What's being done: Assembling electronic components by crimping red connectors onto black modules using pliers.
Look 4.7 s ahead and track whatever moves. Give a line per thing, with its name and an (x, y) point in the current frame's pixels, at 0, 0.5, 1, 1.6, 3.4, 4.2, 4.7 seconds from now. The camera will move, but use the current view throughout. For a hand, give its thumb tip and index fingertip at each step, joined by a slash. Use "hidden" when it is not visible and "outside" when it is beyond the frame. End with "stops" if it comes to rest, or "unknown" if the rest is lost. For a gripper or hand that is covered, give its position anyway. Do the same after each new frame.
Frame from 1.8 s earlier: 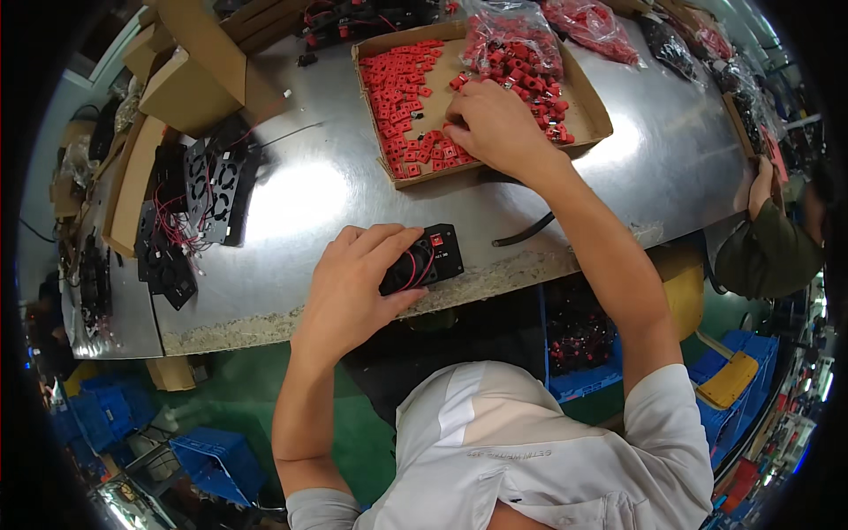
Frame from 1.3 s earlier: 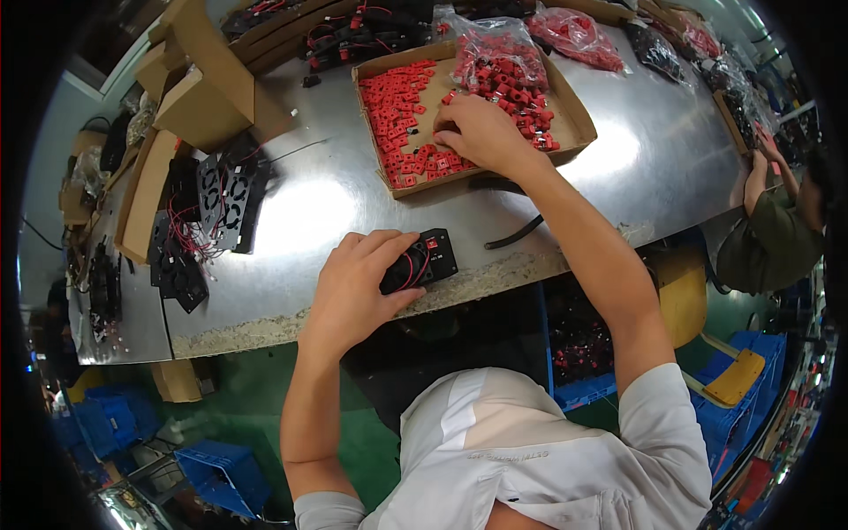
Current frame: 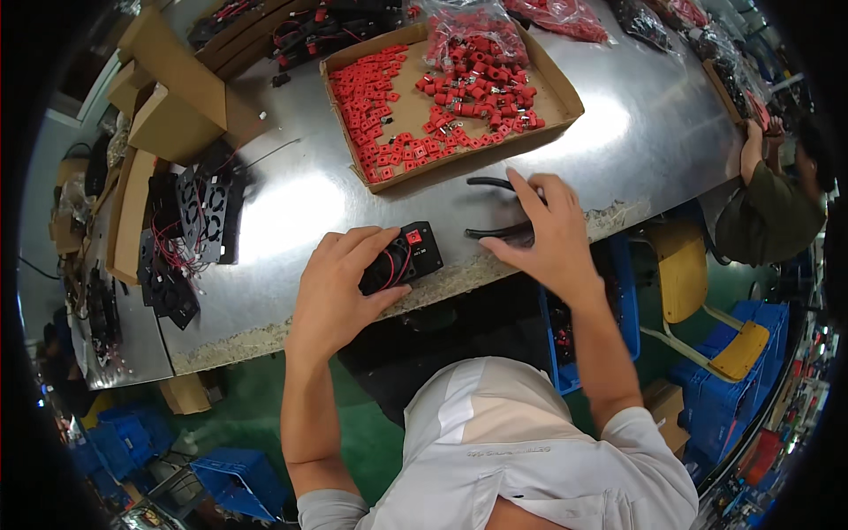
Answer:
black-handled pliers: (519, 212) (521, 180) (447, 199) (424, 205) (444, 219) (439, 223) (441, 225)
right hand: (496, 242)/(515, 177) (595, 144)/(486, 119) (568, 116)/(439, 147) (540, 121)/(415, 167) (586, 173)/(438, 149) (576, 179)/(434, 155) (581, 182)/(439, 156)

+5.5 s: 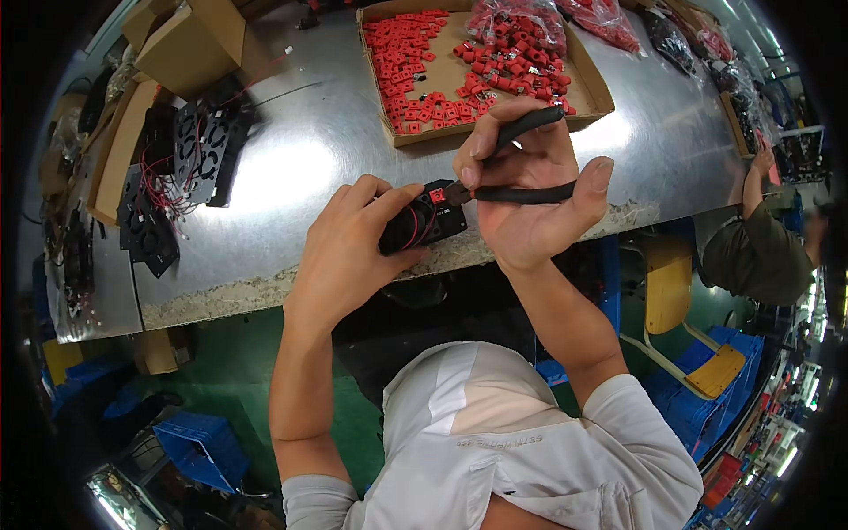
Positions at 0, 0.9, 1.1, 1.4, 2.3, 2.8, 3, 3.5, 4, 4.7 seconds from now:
black-handled pliers: (506, 174) (503, 174) (503, 174) (501, 179) (571, 157) (511, 153) (508, 153) (496, 151) (495, 149) (482, 142)
small red square clip: hidden (437, 196) (437, 195) (436, 195) (458, 194) stops
right hand: (636, 170)/(492, 109) (631, 166)/(485, 104) (625, 164)/(483, 110) (622, 175)/(480, 140) (676, 139)/(557, 86) (631, 126)/(483, 91) (624, 128)/(478, 92) (606, 122)/(465, 93) (605, 112)/(468, 84) (572, 89)/(453, 102)

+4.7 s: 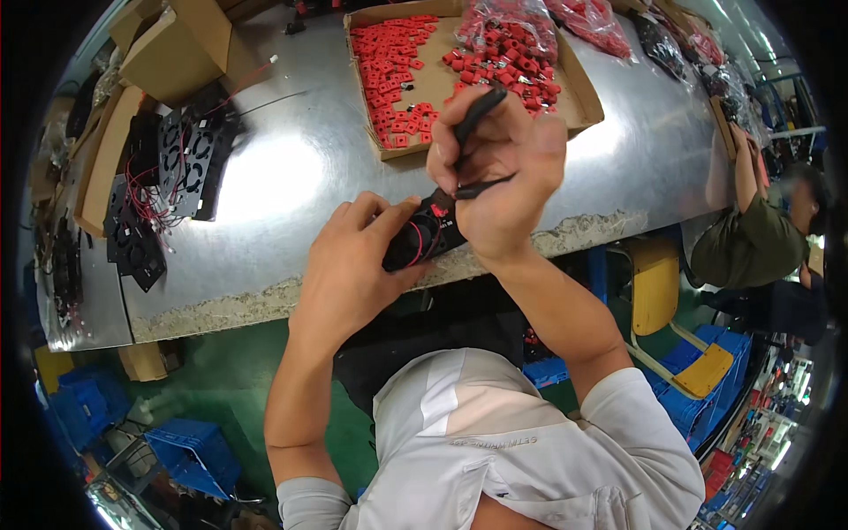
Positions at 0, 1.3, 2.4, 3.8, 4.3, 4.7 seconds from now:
black fan module with red wires: (423, 236) (418, 229) (417, 226) (415, 227) (406, 230) (414, 220)
black-handled pliers: (470, 164) (512, 201) (516, 179) (492, 173) (461, 195) (448, 169)
left hand: (419, 270)/(414, 204) (419, 266)/(412, 201) (412, 265)/(412, 197) (409, 265)/(413, 200) (398, 256)/(413, 202) (397, 252)/(424, 200)
right hand: (567, 112)/(441, 120) (640, 229)/(498, 134) (642, 160)/(485, 109) (607, 139)/(432, 121) (560, 146)/(415, 189) (574, 83)/(383, 162)

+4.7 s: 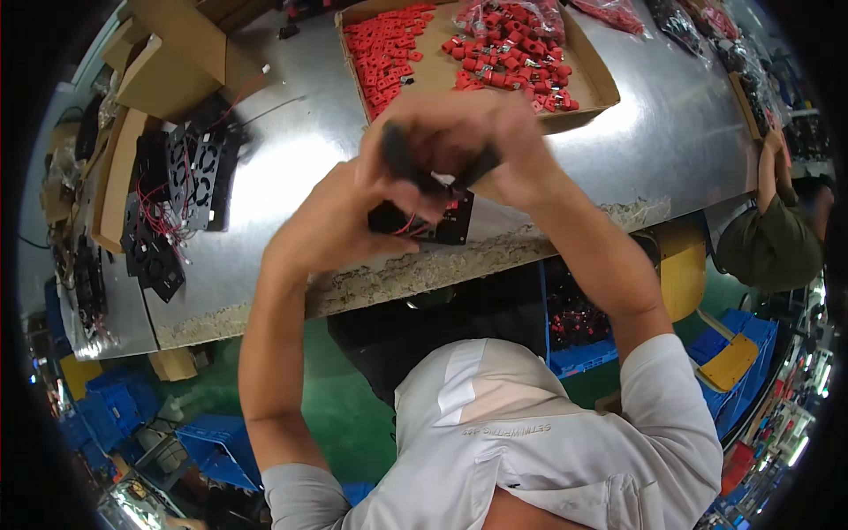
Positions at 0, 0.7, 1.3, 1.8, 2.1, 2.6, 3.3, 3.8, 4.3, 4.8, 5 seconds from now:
black fan module with red wires: (423, 219) (438, 227) (438, 229) (431, 224) (432, 220) (432, 229) (395, 206) (492, 120) (710, 140) hidden hidden
black-handled pliers: (441, 172) (518, 154) (504, 158) (530, 188) (523, 196) (515, 198) (541, 168) (560, 164) stops
left hand: (407, 252)/(432, 197) (431, 260)/(429, 196) (431, 260)/(428, 195) (436, 261)/(425, 193) (435, 260)/(424, 192) (434, 264)/(425, 196) (400, 238)/(373, 176) (511, 168)/(501, 85) (547, 314)/(567, 255) (595, 223)/(643, 242) (611, 263)/(631, 268)
right hand: (572, 66)/(377, 166) (658, 140)/(503, 82) (639, 132)/(479, 88) (682, 244)/(534, 131) (674, 241)/(520, 137) (659, 225)/(491, 146) (469, 207)/(487, 117) (555, 184)/(560, 124) (717, 138)/(713, 143) (483, 16)/outside (490, 18)/(490, 3)

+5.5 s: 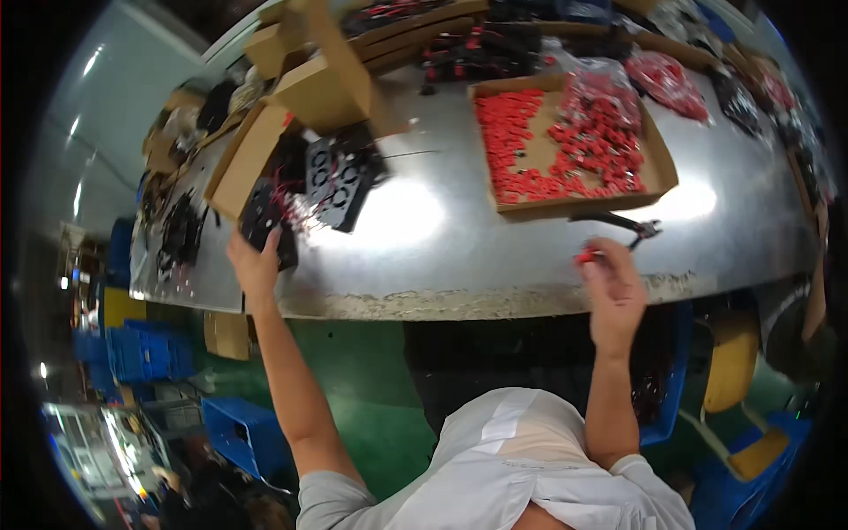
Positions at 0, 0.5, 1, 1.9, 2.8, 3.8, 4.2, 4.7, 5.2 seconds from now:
black fan module with red wires: (262, 223) (251, 245) (457, 226) (487, 267) (483, 276) (484, 292) (475, 276) (476, 289) (483, 292)
red connector with metal pins: (583, 258) (563, 244) (470, 292) (538, 239) (536, 263) (542, 293) (525, 274) (516, 268) (522, 271)
left hand: (276, 234)/(243, 224) (244, 249)/(235, 246) (450, 274)/(459, 250) (484, 298)/(489, 228) (509, 318)/(479, 239) (492, 328)/(478, 247) (484, 311)/(459, 240) (496, 334)/(474, 249) (483, 322)/(481, 248)
right hand: (587, 263)/(590, 237) (574, 256)/(564, 235) (481, 299)/(468, 281) (547, 252)/(544, 226) (541, 278)/(533, 252) (556, 308)/(542, 279) (530, 295)/(517, 265) (524, 283)/(519, 258) (529, 282)/(524, 257)

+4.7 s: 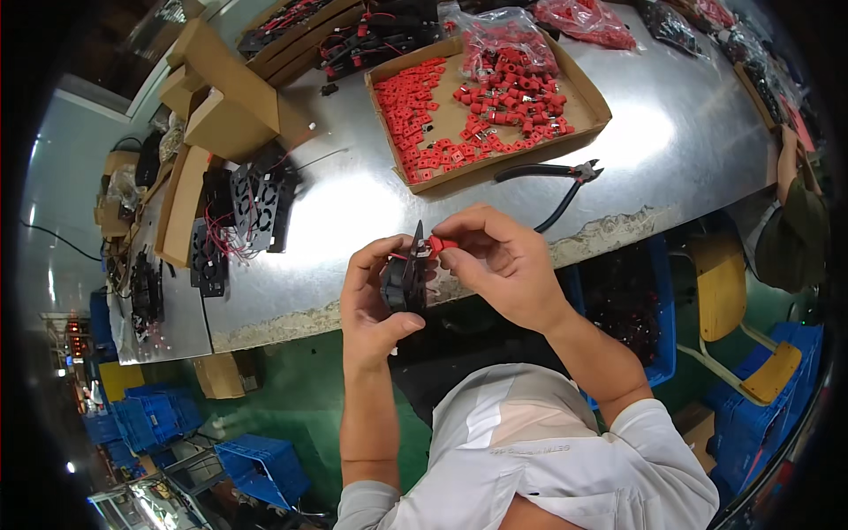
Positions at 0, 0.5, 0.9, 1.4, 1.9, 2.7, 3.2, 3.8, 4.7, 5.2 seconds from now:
black fan module with red wires: (407, 277) (416, 277) (425, 273) (444, 256) (443, 262) (443, 261) (447, 257) stops
red connector with metal pins: (436, 246) (444, 248) (440, 246) (454, 237) (457, 240) (460, 238) (461, 238) (461, 237) hidden hidden
small red square clip: hidden hidden hidden hidden hidden hidden hidden (446, 184) (459, 235) (459, 236)
left hand: (425, 323)/(393, 235) (407, 314)/(402, 233) (454, 315)/(421, 237) (443, 286)/(439, 233) stops
right hand: (449, 260)/(437, 235) (455, 259)/(444, 232) (461, 259)/(446, 234) (468, 248)/(461, 228) (468, 244)/(464, 229) (469, 249)/(463, 231) (446, 136)/(441, 126) (453, 201)/(445, 188) (473, 251)/(468, 223) (540, 233)/(534, 165)

